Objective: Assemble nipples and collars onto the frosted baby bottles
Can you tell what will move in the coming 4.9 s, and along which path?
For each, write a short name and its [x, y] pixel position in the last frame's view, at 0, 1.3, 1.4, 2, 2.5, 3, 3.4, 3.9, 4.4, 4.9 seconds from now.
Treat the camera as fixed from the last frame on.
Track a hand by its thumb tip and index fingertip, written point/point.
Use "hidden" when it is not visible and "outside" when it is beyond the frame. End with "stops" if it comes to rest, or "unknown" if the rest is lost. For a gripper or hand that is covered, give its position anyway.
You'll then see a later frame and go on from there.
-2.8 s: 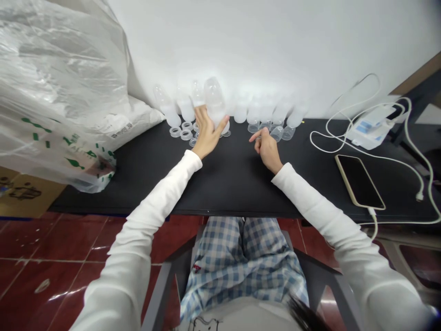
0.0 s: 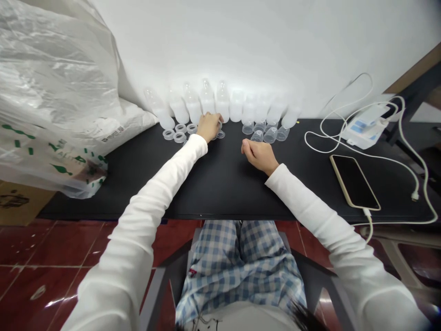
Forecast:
translucent screw collar: [218, 122] [218, 133] [220, 133] [222, 140] [235, 140] [235, 139] [237, 142] [232, 144] stops
clear silicone nipple: [221, 134] [234, 140] [234, 143] [235, 143] [236, 142] [235, 141] [236, 144] [231, 148] stops
left hand: [217, 124]/[223, 122] [210, 122]/[214, 127] [215, 125]/[217, 127] [224, 133]/[222, 132] [233, 140]/[232, 135] [233, 140]/[232, 137] [235, 144]/[234, 139] [235, 146]/[230, 141] [233, 147]/[229, 144] [235, 142]/[229, 143]
right hand: [243, 141]/[244, 153] [231, 142]/[230, 136] [232, 144]/[230, 139] [230, 145]/[236, 143] [236, 139]/[239, 138] [237, 138]/[237, 137] [237, 139]/[239, 136] [233, 144]/[236, 141] stops

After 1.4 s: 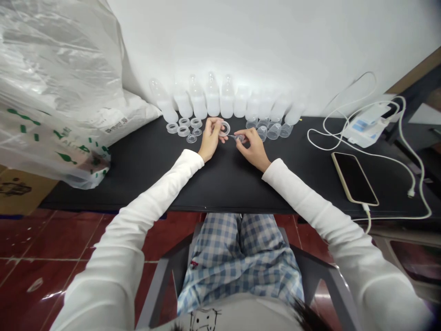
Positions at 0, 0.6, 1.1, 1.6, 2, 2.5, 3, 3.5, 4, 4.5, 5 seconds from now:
translucent screw collar: [225, 128] [226, 134] [240, 134] [240, 134] [241, 137] [237, 139] [236, 141] [236, 140] [237, 136] stops
left hand: [220, 119]/[221, 121] [229, 127]/[227, 127] [238, 135]/[237, 129] [238, 134]/[237, 132] [240, 138]/[239, 134] [239, 141]/[234, 136] [237, 142]/[234, 139] [239, 137]/[234, 138] [238, 137]/[233, 135] [239, 141]/[231, 136] [241, 136]/[233, 135]
right hand: [236, 139]/[234, 134] [236, 139]/[241, 137] [242, 133]/[243, 133] [243, 132]/[241, 132] [242, 133]/[244, 131] [238, 138]/[240, 136] [235, 138]/[241, 142] [236, 137]/[241, 139] [235, 138]/[240, 135] [235, 139]/[239, 136] [240, 135]/[242, 134]

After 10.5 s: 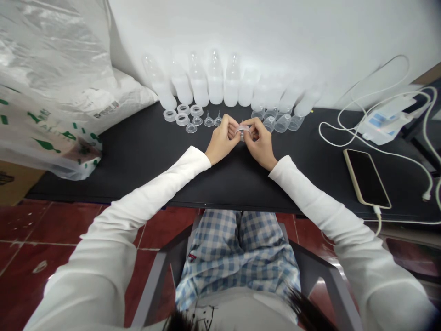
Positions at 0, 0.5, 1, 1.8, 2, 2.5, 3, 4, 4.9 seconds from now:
frosted baby bottle: [247, 88] [247, 88] [247, 88] [247, 88] [247, 88] [247, 88] [247, 88] [248, 85] [240, 116]
translucent screw collar: [243, 130] [242, 128] [243, 129] [240, 128] [239, 129] [238, 129] [240, 126] [270, 118] [262, 118]
clear silicone nipple: [243, 131] [242, 124] [244, 122] [246, 125] [246, 126] [245, 128] [247, 126] [280, 116] [272, 115]
left hand: [246, 131]/[236, 128] [245, 129]/[236, 126] [245, 131]/[238, 126] [247, 136]/[243, 122] [246, 136]/[243, 124] [242, 134]/[243, 127] [248, 135]/[245, 121] [251, 81]/[258, 78] [247, 128]/[238, 114]
right hand: [240, 127]/[241, 128] [240, 130]/[240, 125] [239, 132]/[246, 119] [245, 128]/[246, 123] [244, 128]/[246, 124] [243, 130]/[244, 124] [247, 126]/[244, 120] [283, 112]/[277, 116] [269, 111]/[268, 113]

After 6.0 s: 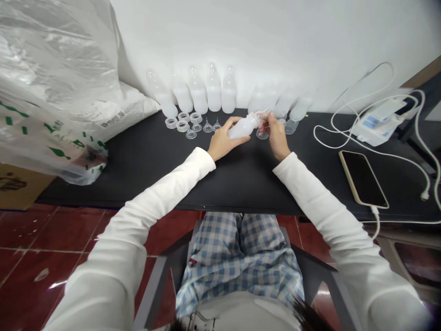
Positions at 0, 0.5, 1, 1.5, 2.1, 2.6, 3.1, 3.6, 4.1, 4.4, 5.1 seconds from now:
frosted baby bottle: [242, 128] [244, 129] [243, 131] [244, 131] [245, 133] [242, 125] [237, 125] [232, 120] [237, 126] [238, 129] [245, 136]
translucent screw collar: [254, 120] [256, 120] [255, 123] [256, 122] [258, 126] [253, 117] [248, 124] [244, 120] [250, 124] [251, 126] [257, 135]
clear silicone nipple: [261, 115] [263, 117] [261, 118] [263, 117] [266, 124] [260, 115] [256, 124] [252, 120] [257, 123] [258, 124] hidden
clear dome cap: [262, 133] [262, 133] [262, 133] [262, 133] [262, 133] [262, 133] [263, 134] [273, 121] [263, 121] [259, 124] [262, 133]
left hand: [248, 139]/[243, 122] [246, 138]/[243, 121] [249, 141]/[246, 123] [253, 141]/[250, 125] [248, 143]/[248, 121] [245, 134]/[240, 117] [235, 129]/[235, 114] [230, 126]/[231, 110] [237, 133]/[239, 113] [238, 137]/[240, 116] [244, 143]/[250, 125]
right hand: [271, 112]/[256, 123] [268, 116]/[262, 128] [261, 120]/[255, 109] [260, 123]/[256, 119] [256, 124]/[259, 125] [248, 131]/[254, 118] [257, 131]/[258, 125] [266, 118]/[267, 110] [262, 125]/[262, 116] [261, 126]/[261, 118] [263, 119]/[256, 128]

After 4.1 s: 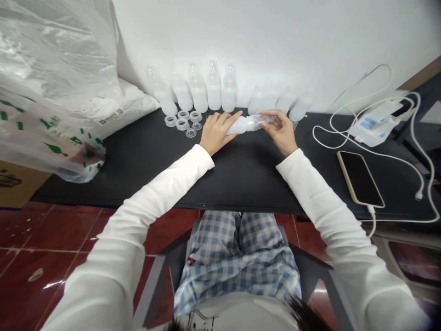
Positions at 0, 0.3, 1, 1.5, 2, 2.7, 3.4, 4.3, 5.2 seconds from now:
frosted baby bottle: [237, 125] [238, 128] [245, 135] [245, 129] [243, 99] [243, 92] [246, 85] stops
frosted baby bottle: [256, 100] [256, 100] [256, 100] [256, 100] [256, 100] [256, 100] [262, 87] [241, 115] [241, 115]
translucent screw collar: [249, 123] [250, 126] [256, 134] [255, 130] [244, 89] [243, 83] hidden [245, 79] [245, 79]
clear silicone nipple: [256, 122] [257, 124] hidden hidden [246, 82] [245, 74] hidden [246, 71] [246, 71]
clear dome cap: [263, 120] [259, 123] [262, 132] [261, 131] [246, 83] [245, 76] hidden [246, 73] [246, 73]
translucent screw collar: [196, 116] [196, 116] [196, 116] [196, 116] [196, 116] [196, 116] [196, 116] [196, 116] [202, 107]
left hand: [236, 132]/[239, 112] [238, 137]/[240, 115] [243, 142]/[250, 124] [237, 133]/[247, 119] [246, 113]/[236, 99] [242, 110]/[237, 98] [267, 78]/[271, 74] [228, 107]/[224, 100] [208, 106]/[208, 102]
right hand: [262, 124]/[262, 115] [261, 125]/[261, 118] [263, 119]/[256, 127] [266, 115]/[256, 131] [272, 116]/[262, 130] [271, 116]/[266, 132] [272, 114]/[266, 131] [267, 116]/[263, 133] [260, 121]/[259, 137]

